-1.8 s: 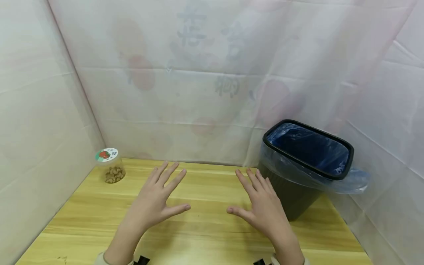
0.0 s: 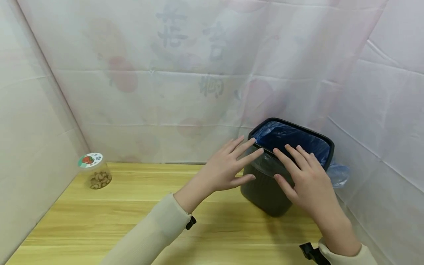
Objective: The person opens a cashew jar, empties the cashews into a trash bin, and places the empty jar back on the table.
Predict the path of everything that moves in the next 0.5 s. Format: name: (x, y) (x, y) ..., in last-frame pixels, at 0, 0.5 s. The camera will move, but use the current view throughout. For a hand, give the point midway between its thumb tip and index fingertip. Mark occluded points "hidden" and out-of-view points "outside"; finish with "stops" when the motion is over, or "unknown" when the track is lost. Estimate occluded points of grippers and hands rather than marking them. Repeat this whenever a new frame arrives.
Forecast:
left hand: (266, 165) (278, 165)
right hand: (281, 163) (292, 160)

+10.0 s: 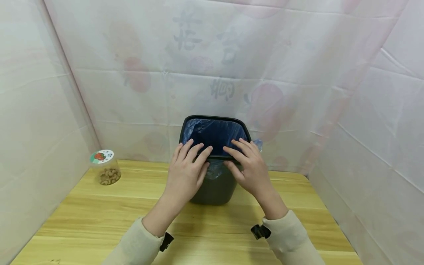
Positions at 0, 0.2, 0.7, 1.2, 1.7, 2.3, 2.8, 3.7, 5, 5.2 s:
clear plastic cashew jar: (107, 172) (107, 172) (107, 172) (107, 172) (107, 172) (107, 172) (112, 171) (113, 170) (145, 178) (151, 181)
round jar lid with white printed label: (102, 157) (102, 157) (102, 157) (102, 157) (102, 157) (102, 157) (107, 154) (108, 156) (138, 162) (144, 166)
left hand: (216, 156) (217, 156) (205, 162) (176, 164) (149, 164) (125, 160) (116, 156) (118, 155) (151, 164) (157, 169)
right hand: (230, 156) (231, 155) (222, 165) (191, 187) (163, 196) (137, 194) (128, 185) (123, 179) (148, 176) (152, 178)

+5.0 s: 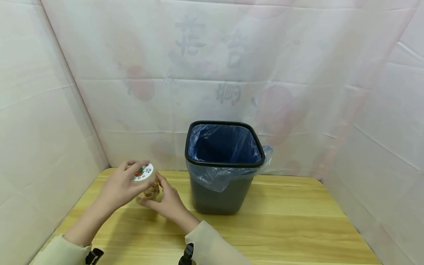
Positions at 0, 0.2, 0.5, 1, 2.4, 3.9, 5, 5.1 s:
clear plastic cashew jar: (150, 190) (156, 193) (167, 199) (188, 209) (219, 214) (230, 216) stops
round jar lid with white printed label: (142, 172) (149, 177) (158, 184) (178, 194) (210, 198) (211, 209) (207, 206) (207, 206)
left hand: (156, 173) (162, 178) (172, 185) (193, 196) (222, 204) (230, 213) (226, 210) (226, 212)
right hand: (153, 185) (157, 187) (165, 191) (182, 203) (212, 211) (222, 219) (226, 215) (226, 216)

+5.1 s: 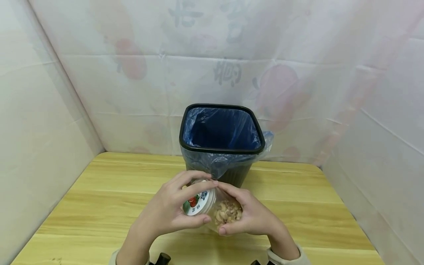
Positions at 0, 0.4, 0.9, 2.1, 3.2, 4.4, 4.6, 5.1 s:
left hand: (221, 203) (220, 199) (220, 197) (215, 194) (213, 190) (213, 191) (212, 188) (214, 192)
right hand: (221, 206) (221, 204) (220, 204) (216, 205) stops

